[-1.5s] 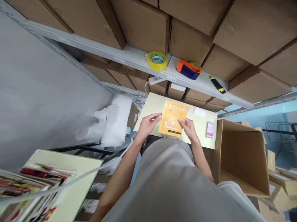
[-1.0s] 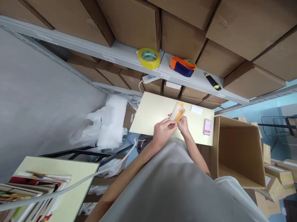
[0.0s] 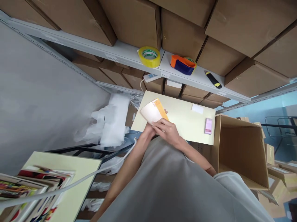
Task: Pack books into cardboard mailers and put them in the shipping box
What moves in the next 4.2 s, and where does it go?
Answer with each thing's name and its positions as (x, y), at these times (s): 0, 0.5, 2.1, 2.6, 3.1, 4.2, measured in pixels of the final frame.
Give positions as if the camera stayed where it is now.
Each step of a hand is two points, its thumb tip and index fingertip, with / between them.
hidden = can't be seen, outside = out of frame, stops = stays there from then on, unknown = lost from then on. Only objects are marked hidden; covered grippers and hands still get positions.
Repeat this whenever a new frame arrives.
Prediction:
orange book: (155, 112) (167, 116) (175, 112) (171, 112) (158, 111) (162, 118)
left hand: (161, 112)/(165, 113) (158, 114)/(156, 114) (181, 123)/(184, 122) (163, 111)/(159, 108) (163, 113)/(163, 113) (156, 119)/(154, 117)
right hand: (153, 127)/(149, 125) (177, 114)/(175, 114) unknown

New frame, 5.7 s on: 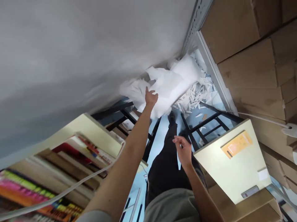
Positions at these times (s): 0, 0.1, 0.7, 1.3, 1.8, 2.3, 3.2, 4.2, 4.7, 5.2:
white foam wrapping sheet: hidden hidden (158, 97) (208, 129) (233, 165) (235, 163) (232, 167) (238, 170) (239, 169) (231, 162)
right hand: (177, 138)/(174, 137) (174, 138)/(171, 138) (173, 118)/(173, 117) (212, 148)/(210, 138) (238, 177)/(236, 170) (235, 167)/(242, 164) (247, 185)/(238, 178) (234, 181)/(228, 181) (240, 182)/(235, 174) (236, 168)/(242, 165)

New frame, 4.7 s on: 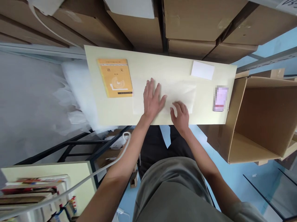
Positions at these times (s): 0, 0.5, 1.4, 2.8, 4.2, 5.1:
orange book: (116, 78) (116, 78) (117, 79) (154, 95) (154, 95) (162, 93)
white foam wrapping sheet: (165, 97) (165, 97) (162, 98) (171, 98) (171, 97) (177, 95)
left hand: (169, 96)/(163, 85) (165, 98)/(157, 84) (117, 90)/(103, 83) (146, 105)/(143, 107) (145, 102)/(142, 100) (159, 105)/(157, 101)
right hand: (170, 107)/(171, 104) (177, 97)/(185, 86) (142, 104)/(144, 91) (160, 100)/(163, 105) (163, 98)/(164, 99) (167, 97)/(164, 97)

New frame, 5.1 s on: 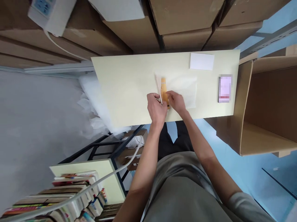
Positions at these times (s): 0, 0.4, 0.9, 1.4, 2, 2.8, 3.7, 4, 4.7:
orange book: (163, 89) (170, 85) (176, 90) (175, 92) (198, 88) (168, 94) (116, 77) (111, 80) (111, 80)
white foam wrapping sheet: (178, 89) (178, 89) (179, 91) (178, 92) (198, 87) (167, 94) (116, 77) (111, 80) (111, 80)
left hand: (161, 102)/(158, 98) (172, 102)/(172, 97) (186, 101)/(182, 93) (172, 96)/(169, 95) (200, 98)/(192, 93) (161, 98)/(161, 98) (110, 87)/(109, 81) (92, 90)/(91, 85) outside
right hand: (169, 94)/(166, 93) (168, 81)/(169, 78) (186, 81)/(185, 79) (189, 94)/(185, 92) (211, 91)/(205, 92) (179, 99)/(179, 98) (130, 87)/(133, 85) (118, 87)/(121, 84) (36, 183)/(50, 163)

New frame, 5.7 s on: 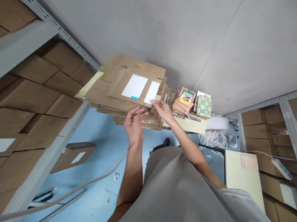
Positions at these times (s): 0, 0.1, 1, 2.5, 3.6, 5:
flat cardboard mailer with white and blue label: (137, 83) (134, 84) (151, 78) (116, 86) hidden hidden
cardboard mailer with shiny tape: hidden hidden (116, 75) (172, 79) (289, 204) (253, 204)
left hand: (139, 113)/(139, 109) (139, 113)/(138, 110) (147, 102)/(147, 101) (110, 103)/(106, 99) (259, 165)/(255, 156) (244, 185)/(238, 178)
right hand: (148, 100)/(152, 105) (145, 97)/(151, 104) (167, 98)/(170, 102) (187, 102)/(190, 101) (283, 219)/(275, 216) outside

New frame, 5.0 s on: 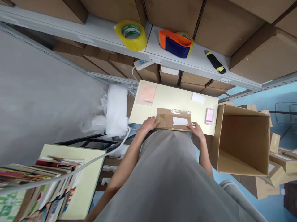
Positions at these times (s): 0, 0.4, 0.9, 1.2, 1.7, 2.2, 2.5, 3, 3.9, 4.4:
cardboard mailer with shiny tape: (174, 120) (176, 115) (175, 117) (174, 118) (172, 112) (171, 111) (171, 111) (172, 110) (173, 112) (171, 115)
left hand: (159, 121)/(157, 119) (161, 115)/(158, 111) (166, 120)/(160, 111) (158, 121)/(156, 117) (156, 112)/(156, 111) (158, 116)/(158, 111) (165, 121)/(163, 110) (160, 110)/(162, 106) (161, 111)/(163, 111) (170, 72)/(173, 72)
right hand: (187, 124)/(191, 123) (196, 115)/(193, 118) (187, 124)/(189, 121) (183, 122)/(185, 125) (189, 120)/(188, 121) (186, 115)/(185, 113) (178, 122)/(179, 116) (186, 113)/(185, 106) (187, 114)/(187, 114) (180, 64)/(182, 53)

